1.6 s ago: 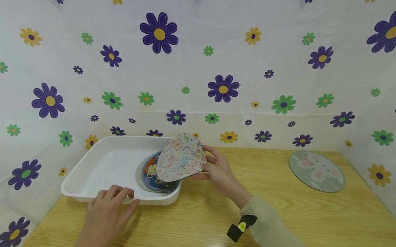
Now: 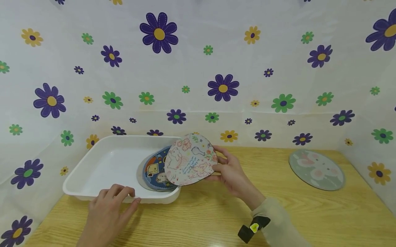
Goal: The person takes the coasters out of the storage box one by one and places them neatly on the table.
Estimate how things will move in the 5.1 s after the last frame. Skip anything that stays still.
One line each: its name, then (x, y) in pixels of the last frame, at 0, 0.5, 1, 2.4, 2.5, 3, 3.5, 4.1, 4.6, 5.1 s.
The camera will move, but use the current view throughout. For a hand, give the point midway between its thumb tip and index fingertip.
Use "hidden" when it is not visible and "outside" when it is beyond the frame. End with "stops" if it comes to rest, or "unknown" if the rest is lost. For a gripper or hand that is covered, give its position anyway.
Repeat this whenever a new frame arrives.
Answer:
white coaster with pastel doodles: (191, 160) (199, 158) (216, 156) (242, 158) (243, 158) (250, 158) (256, 157) (263, 157) (262, 160) (263, 164)
right hand: (204, 154) (214, 153) (230, 153) (254, 156) (256, 156) (261, 156) (268, 157) (273, 158) stops

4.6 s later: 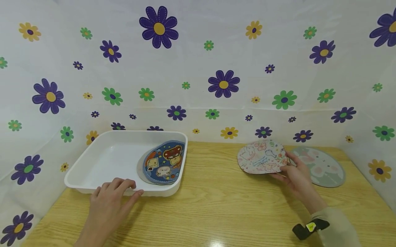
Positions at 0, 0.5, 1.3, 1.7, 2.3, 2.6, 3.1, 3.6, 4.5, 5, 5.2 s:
right hand: (271, 157) (273, 156) (277, 162) (279, 162) (281, 162) (279, 164) (277, 165) (277, 165) (264, 167) (256, 168) (253, 168)

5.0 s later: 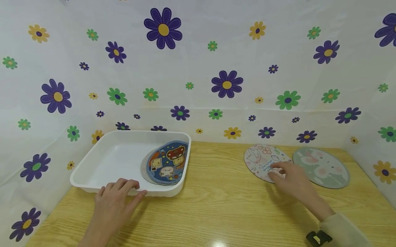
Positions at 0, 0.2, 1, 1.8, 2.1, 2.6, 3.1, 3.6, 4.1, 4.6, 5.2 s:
right hand: (259, 168) (256, 168) (247, 169) (241, 170) (238, 170) (232, 170) (228, 168) (223, 168) (218, 167) (212, 167) (204, 168)

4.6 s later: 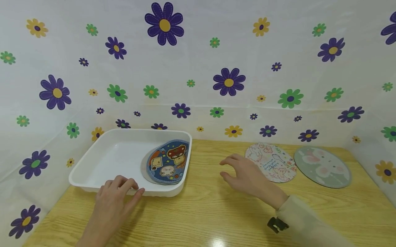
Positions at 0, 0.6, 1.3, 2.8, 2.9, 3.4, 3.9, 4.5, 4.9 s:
right hand: (213, 166) (205, 167) (197, 168) (169, 173) (167, 173) (162, 172) stops

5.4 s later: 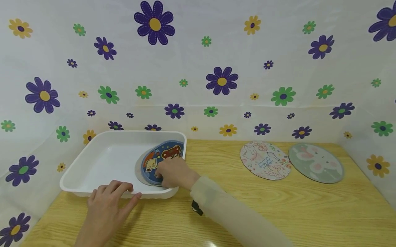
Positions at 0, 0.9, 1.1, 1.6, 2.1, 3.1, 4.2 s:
blue cartoon coaster: (162, 163) (161, 159) (161, 157) (159, 155) (158, 156) (169, 160) (176, 157)
right hand: (158, 177) (154, 170) (152, 168) (151, 166) (150, 165) (182, 146) (186, 147)

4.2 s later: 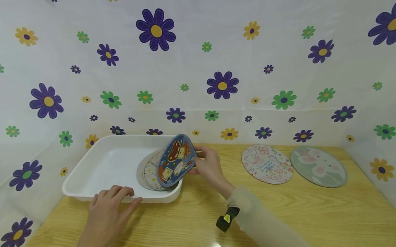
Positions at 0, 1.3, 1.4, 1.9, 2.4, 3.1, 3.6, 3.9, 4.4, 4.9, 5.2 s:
blue cartoon coaster: (177, 161) (191, 156) (192, 156) (197, 156) (204, 156) (213, 155) (215, 154) (215, 155) (214, 159) (215, 162) (216, 162)
left hand: (137, 192) (134, 191) (133, 190) (129, 189) stops
right hand: (187, 151) (205, 150) (207, 150) (213, 150) (221, 151) (228, 151) (228, 151) (227, 151) (226, 153) stops

